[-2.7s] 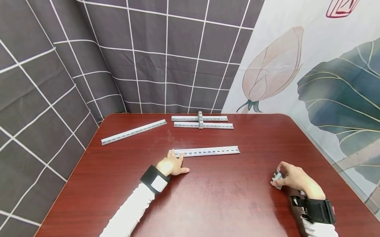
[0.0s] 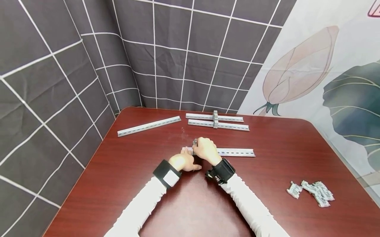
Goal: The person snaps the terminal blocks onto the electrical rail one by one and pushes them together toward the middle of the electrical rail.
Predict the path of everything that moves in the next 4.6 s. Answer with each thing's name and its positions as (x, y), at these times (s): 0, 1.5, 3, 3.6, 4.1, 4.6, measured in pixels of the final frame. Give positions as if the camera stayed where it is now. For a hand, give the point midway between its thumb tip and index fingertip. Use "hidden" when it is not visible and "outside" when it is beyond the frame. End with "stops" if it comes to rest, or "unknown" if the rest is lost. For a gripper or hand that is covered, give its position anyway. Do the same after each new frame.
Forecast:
gray terminal block: (294, 190) (294, 190) (294, 190) (289, 186) (270, 173) (244, 143)

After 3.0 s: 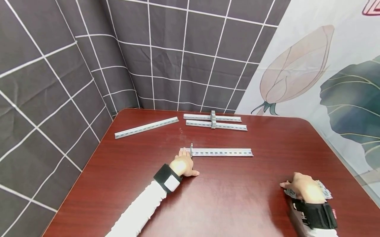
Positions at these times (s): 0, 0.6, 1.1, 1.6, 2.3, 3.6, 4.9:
gray terminal block: (289, 192) (286, 186) (267, 173) (241, 144) (209, 147) (201, 149) (202, 149)

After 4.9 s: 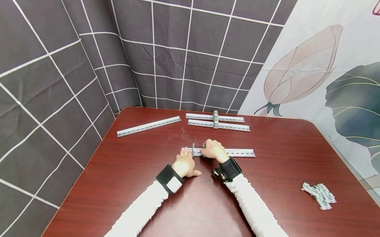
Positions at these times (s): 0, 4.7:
right hand: (207, 154) (294, 157)

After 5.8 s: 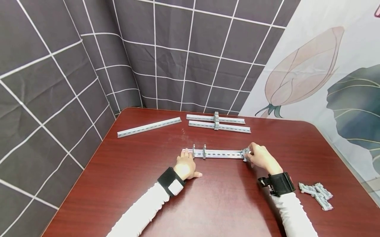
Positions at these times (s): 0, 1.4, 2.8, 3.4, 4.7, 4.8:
gray terminal block: (246, 155) (240, 151) (238, 152) (229, 152) (222, 151) (222, 151)
right hand: (250, 154) (246, 155) (246, 156) (233, 157) (227, 156) (227, 156)

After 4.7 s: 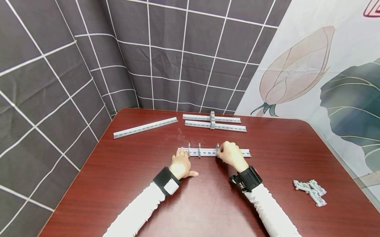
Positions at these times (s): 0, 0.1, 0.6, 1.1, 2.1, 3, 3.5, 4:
gray terminal block: (200, 150) (200, 150) (200, 150) (200, 150) (199, 149) (204, 149) (211, 148) (213, 148)
right hand: (223, 155) (223, 155) (222, 155) (223, 154) (202, 155) (208, 154) (216, 152) (218, 152)

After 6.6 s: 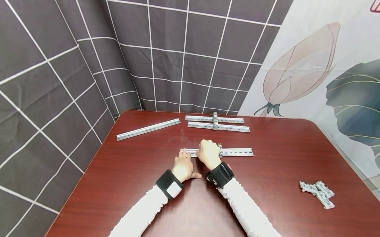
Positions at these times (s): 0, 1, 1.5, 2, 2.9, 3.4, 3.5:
slotted metal rail: (217, 152) (217, 152) (217, 152) (216, 151) (218, 144) (219, 139) (219, 138)
gray terminal block: hidden hidden hidden (216, 149) (217, 142) (217, 137) (217, 136)
gray terminal block: (219, 150) hidden hidden (219, 150) (219, 142) (220, 137) (220, 137)
gray terminal block: (221, 150) hidden hidden (220, 150) (221, 142) (222, 137) (221, 137)
right hand: (203, 152) (219, 149) (220, 149) unknown

